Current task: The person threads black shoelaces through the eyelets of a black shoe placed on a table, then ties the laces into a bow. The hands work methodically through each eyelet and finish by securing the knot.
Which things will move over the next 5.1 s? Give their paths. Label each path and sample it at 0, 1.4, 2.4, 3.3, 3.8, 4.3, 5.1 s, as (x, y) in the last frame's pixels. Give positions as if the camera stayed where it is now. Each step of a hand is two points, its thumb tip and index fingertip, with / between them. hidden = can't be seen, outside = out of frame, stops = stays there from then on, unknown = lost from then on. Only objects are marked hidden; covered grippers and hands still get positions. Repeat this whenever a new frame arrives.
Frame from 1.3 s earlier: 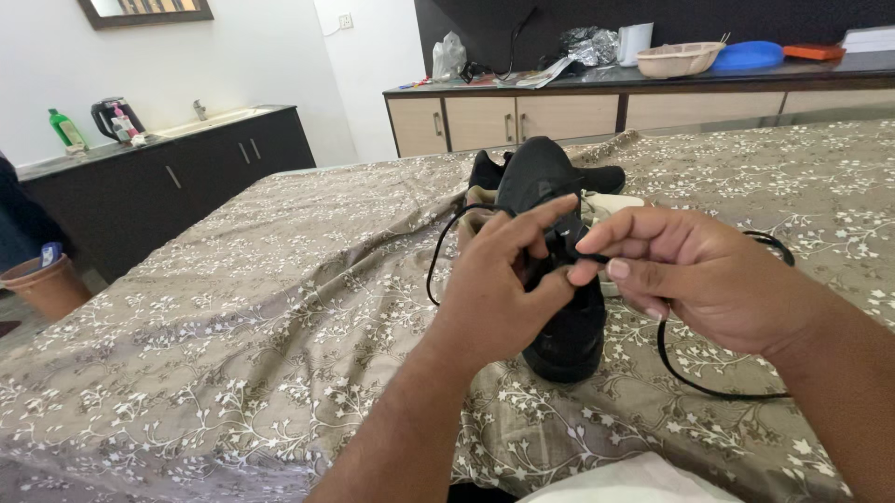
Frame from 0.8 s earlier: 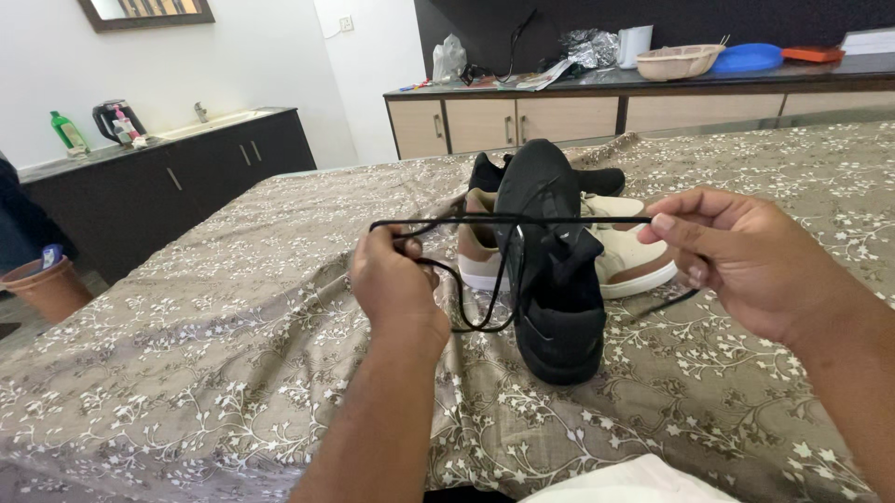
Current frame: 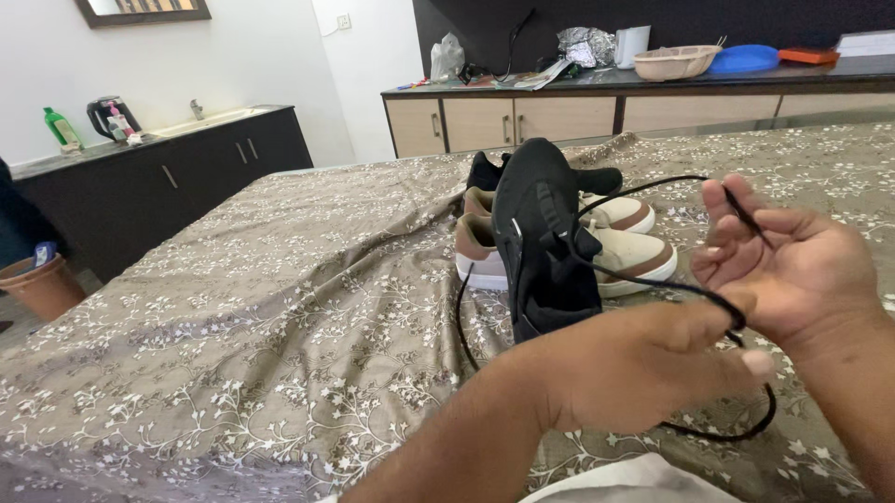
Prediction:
black shoelace: (699, 292) (595, 444) (609, 445) stops
left hand: (760, 358)/(718, 382) (493, 235)/(504, 246) (530, 285)/(504, 241) (521, 262)/(540, 257) (536, 276)/(539, 267) (484, 242)/(465, 222) (490, 244)/(474, 226)
right hand: (765, 213)/(737, 182) (534, 233)/(545, 242) (567, 299)/(588, 195) (602, 260)/(603, 260) (577, 203)/(578, 223) (527, 211)/(521, 204) (514, 230)/(514, 223)

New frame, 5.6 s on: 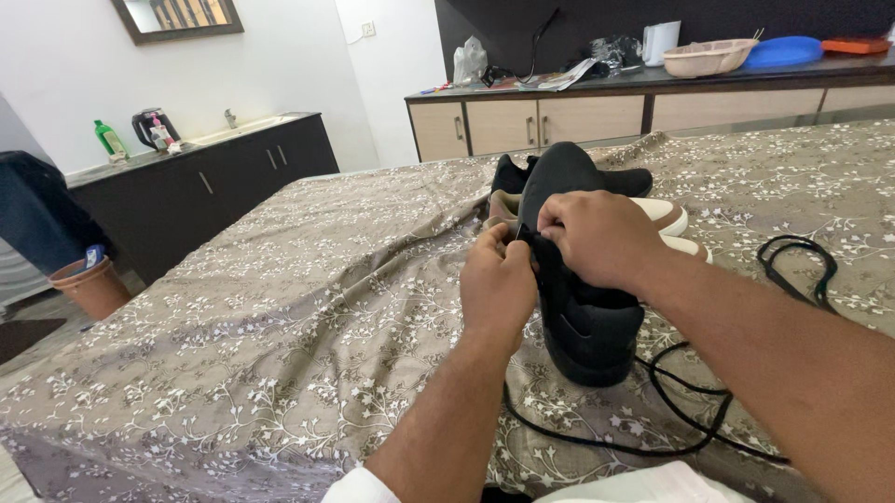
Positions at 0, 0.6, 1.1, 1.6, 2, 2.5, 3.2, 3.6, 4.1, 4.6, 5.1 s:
black shoelace: (636, 450) (643, 454) (562, 223) (617, 215) (630, 196) (604, 218) (630, 210) (611, 216) (600, 213) stops
left hand: (521, 244)/(525, 230) (523, 228)/(527, 223) (505, 233)/(512, 237) (386, 279)/(405, 261) (514, 251)/(518, 261) (429, 247)/(443, 248) (544, 279)/(531, 276) (416, 241)/(425, 248) (417, 274)/(403, 277) (514, 331)/(523, 312) (508, 354)/(515, 341)
right hand: (545, 232)/(548, 230) (541, 228)/(545, 223) (594, 223)/(578, 194) (754, 247)/(759, 243) (672, 289)/(686, 289) (693, 273)/(692, 277) (747, 216)/(726, 226) (750, 205)/(761, 233) (747, 227)/(740, 232) (722, 246)/(705, 248) (723, 263)/(704, 269)

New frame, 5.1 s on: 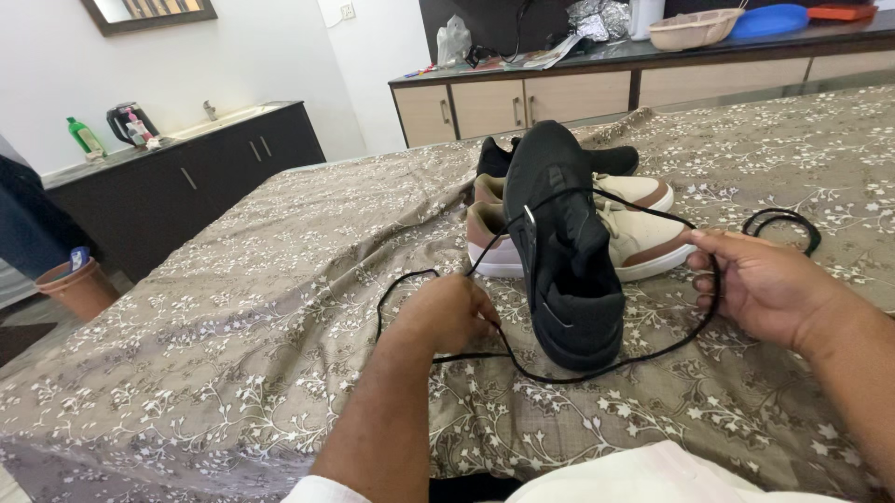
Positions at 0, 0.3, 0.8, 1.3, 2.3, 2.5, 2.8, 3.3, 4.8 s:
black shoelace: (580, 190) (580, 190) (458, 359) (476, 348) (529, 343) (529, 341) (529, 324) (530, 325) (522, 304)
left hand: (491, 338)/(498, 325) (478, 233)/(488, 225) (361, 154)/(356, 118) (443, 135)/(444, 89) (551, 238)/(555, 230) (549, 245)/(531, 261) (533, 283)/(514, 288) (530, 287)/(519, 287) (501, 156)/(516, 155)
right hand: (703, 236)/(685, 242) (703, 238)/(688, 242) (589, 238)/(555, 244) (522, 301)/(543, 297) (566, 249)/(563, 199) (595, 219)/(607, 219) (635, 217)/(639, 209) (615, 230)/(622, 230) (611, 208)/(614, 206)

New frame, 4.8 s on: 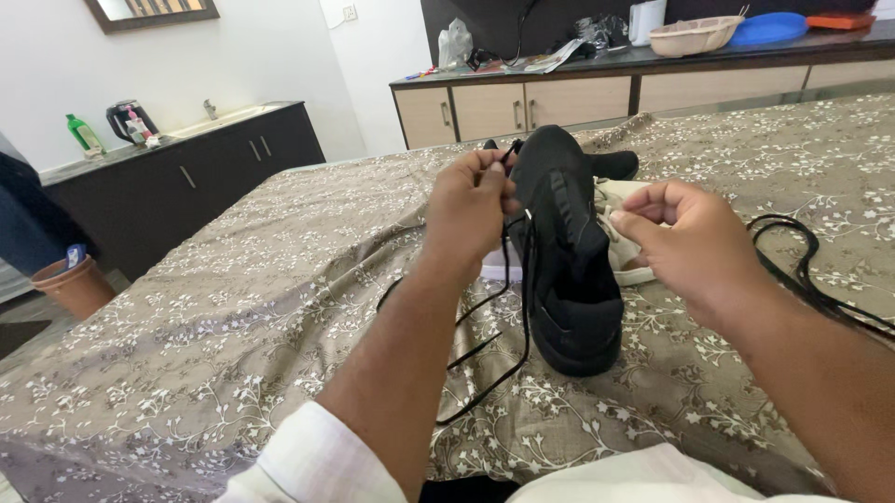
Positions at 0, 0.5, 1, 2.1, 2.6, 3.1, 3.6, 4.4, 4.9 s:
black shoelace: (523, 307) (529, 324) (522, 320) (530, 329) (533, 314) (566, 205) (569, 204) (599, 212) (631, 219)
left hand: (503, 160)/(518, 159) (583, 184)/(579, 180) (594, 208)/(586, 207) (606, 205)/(599, 206) (560, 156)/(559, 163) (498, 198)/(506, 183) (518, 230)/(540, 205) (549, 257)/(538, 204) (573, 303)/(517, 177)
right hand: (612, 213)/(615, 211) (589, 217)/(594, 222) (630, 205)/(615, 208) (614, 214)/(603, 211) (655, 200)/(639, 205) (727, 220)/(712, 224) (604, 242)/(595, 231) (639, 234)/(637, 231) (701, 173)/(675, 183)

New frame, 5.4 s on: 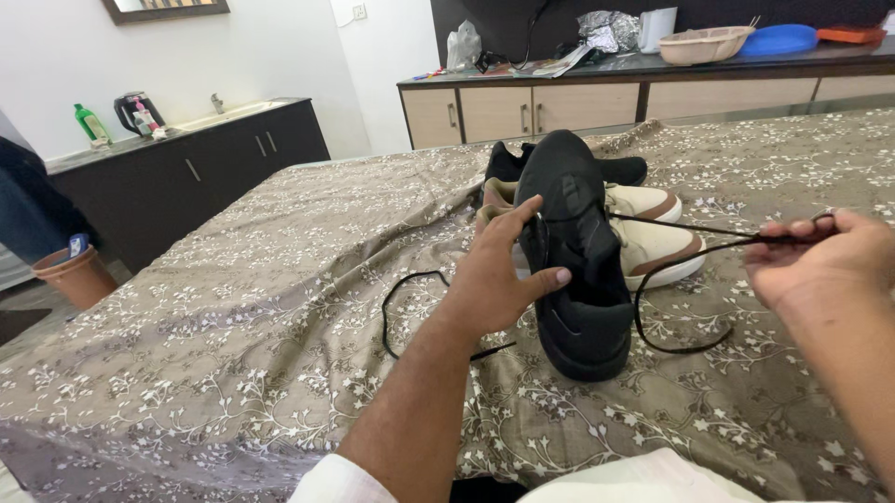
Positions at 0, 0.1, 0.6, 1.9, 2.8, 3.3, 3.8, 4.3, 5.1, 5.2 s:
black shoelace: (685, 229) (689, 233) (654, 265) (649, 258) (614, 237) (615, 232) (635, 236) (615, 215) (635, 224) (634, 225)
left hand: (568, 281)/(533, 196) (567, 280)/(531, 199) (548, 260)/(517, 218) (540, 260)/(549, 263) (602, 252)/(602, 254) (606, 252)/(607, 254) (540, 229)/(557, 234) (612, 196)/(600, 195) (621, 226)/(615, 224) (624, 226)/(619, 224)
right hand: (834, 226)/(825, 230) (866, 254)/(855, 258) (701, 254)/(711, 275) (698, 352)/(711, 355) (645, 232)/(634, 238) (633, 261)/(625, 268) (666, 279)/(672, 282) (612, 230)/(614, 230) (648, 222)/(636, 224) (644, 223)/(631, 226)

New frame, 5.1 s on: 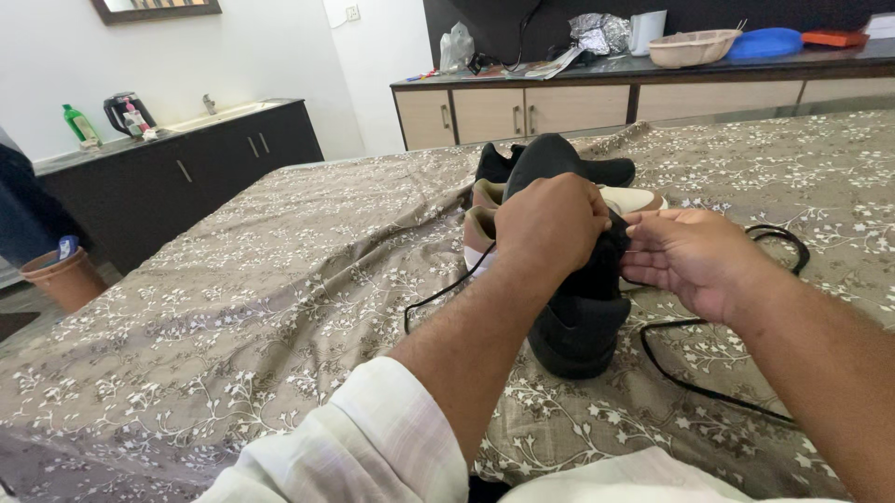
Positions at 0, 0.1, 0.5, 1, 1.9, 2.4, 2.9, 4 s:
black shoelace: (618, 224) (617, 225) (613, 222) (601, 221) (637, 264) (620, 262) (627, 220) (693, 231)
left hand: (605, 225)/(599, 224) (608, 226)/(603, 224) (604, 226)/(610, 185) (538, 189)/(526, 194) (529, 229)/(523, 217) (503, 243)/(507, 259) (459, 207)/(489, 180) (537, 236)/(499, 190)
right hand: (632, 222)/(621, 224) (628, 223)/(616, 226) (625, 219)/(614, 228) (616, 217)/(605, 224) (710, 191)/(699, 202) (617, 227)/(613, 235) (700, 207)/(685, 217) (751, 200)/(745, 211)

